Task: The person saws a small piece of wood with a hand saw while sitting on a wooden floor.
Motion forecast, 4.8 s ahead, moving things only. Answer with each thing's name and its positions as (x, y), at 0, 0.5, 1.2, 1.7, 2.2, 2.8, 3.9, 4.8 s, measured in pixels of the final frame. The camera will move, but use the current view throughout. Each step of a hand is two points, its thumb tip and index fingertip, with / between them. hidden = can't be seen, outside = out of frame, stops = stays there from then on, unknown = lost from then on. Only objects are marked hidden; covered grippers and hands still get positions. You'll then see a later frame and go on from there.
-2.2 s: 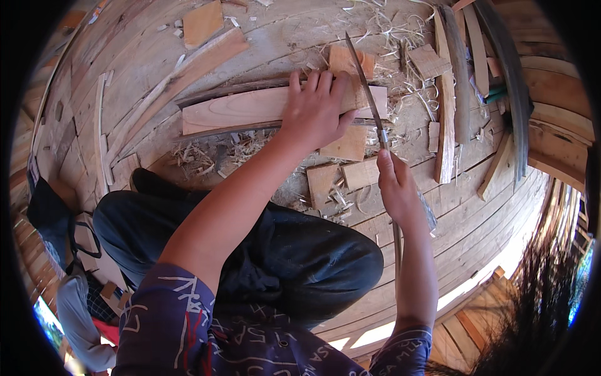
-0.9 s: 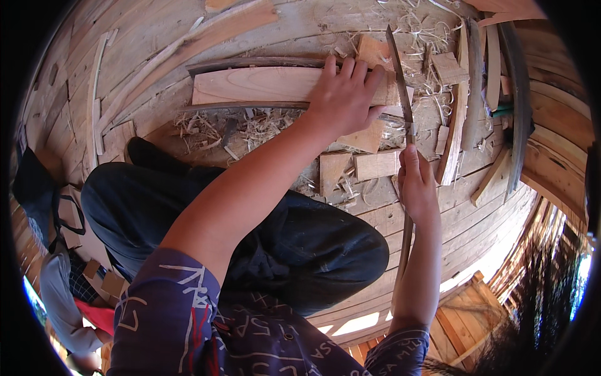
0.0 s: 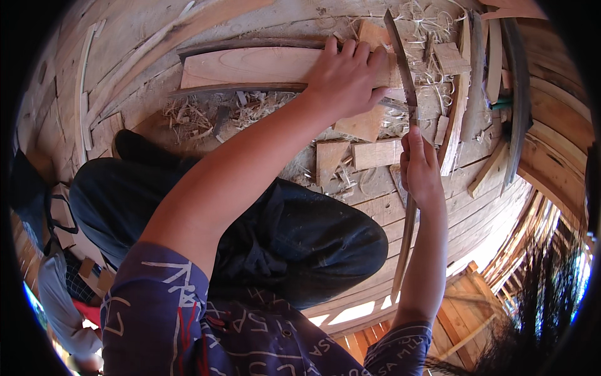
hand saw with long wooden handle: (413, 115) (419, 157) (412, 158) (414, 172) (413, 127) (417, 153) (406, 100) (413, 108)
right hand: (415, 128)/(402, 153) (418, 168)/(404, 189) (411, 170)/(397, 192) (414, 179)/(397, 199) (412, 136)/(398, 160) (415, 166)/(402, 184) (405, 110)/(394, 135) (413, 117)/(399, 141)

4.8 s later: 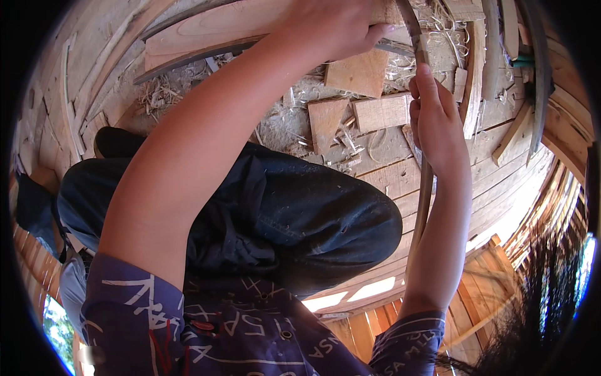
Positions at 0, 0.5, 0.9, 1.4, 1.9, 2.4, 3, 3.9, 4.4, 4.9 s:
hand saw with long wooden handle: (421, 51) (414, 54) (434, 86) (423, 60) (420, 117) (400, 100) (399, 103) (401, 60) (405, 107) (408, 115)
right hand: (422, 62)/(408, 94) (414, 68)/(400, 97) (431, 98)/(417, 129) (423, 71)/(410, 102) (418, 127)/(402, 148) (400, 110)/(396, 136) (396, 116)/(391, 133) (399, 71)/(391, 96) (406, 119)/(395, 140) (404, 126)/(397, 145)

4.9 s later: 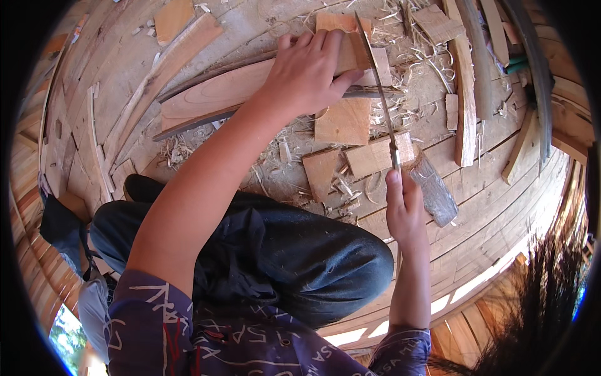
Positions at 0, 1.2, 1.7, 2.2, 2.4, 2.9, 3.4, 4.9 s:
hand saw with long wooden handle: (394, 156) (389, 92) (395, 108) (395, 116) (397, 120) (396, 123) (391, 115) (376, 125)
left hand: (352, 73)/(335, 37) (362, 76)/(342, 38) (363, 76)/(345, 39) (363, 76)/(344, 38) (362, 74)/(344, 37) (363, 75)/(343, 38) (361, 81)/(346, 41) (349, 76)/(330, 40)
right hand: (389, 169)/(389, 187) (386, 112)/(383, 140) (396, 122)/(387, 150) (398, 128)/(388, 157) (398, 135)/(388, 162) (397, 139)/(389, 169) (391, 123)/(383, 152) (374, 142)/(374, 156)

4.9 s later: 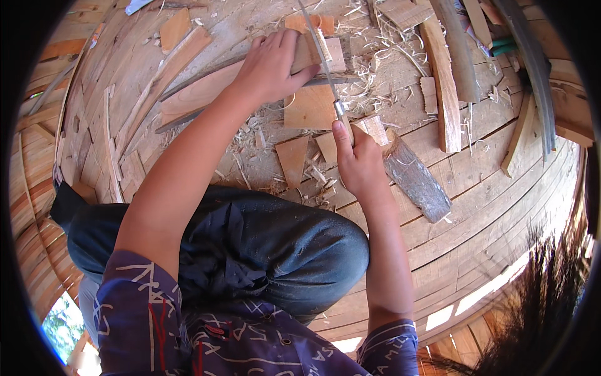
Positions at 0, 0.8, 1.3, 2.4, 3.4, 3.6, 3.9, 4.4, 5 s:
hand saw with long wooden handle: (339, 109) (354, 92) (367, 118) (368, 93) (356, 94) (359, 102) (356, 99) (357, 99) (362, 101)
left hand: (313, 68)/(293, 39) (328, 72)/(306, 37) (331, 69)/(310, 40) (324, 69)/(308, 30) (327, 68)/(308, 37) (328, 70)/(310, 38) (330, 69)/(311, 35) stops
right hand: (334, 123)/(343, 141) (348, 104)/(353, 133) (364, 125)/(363, 158) (368, 104)/(366, 143) (352, 102)/(354, 134) (354, 111)/(354, 142) (350, 108)/(354, 139) (353, 109)/(354, 138) (357, 113)/(357, 140)

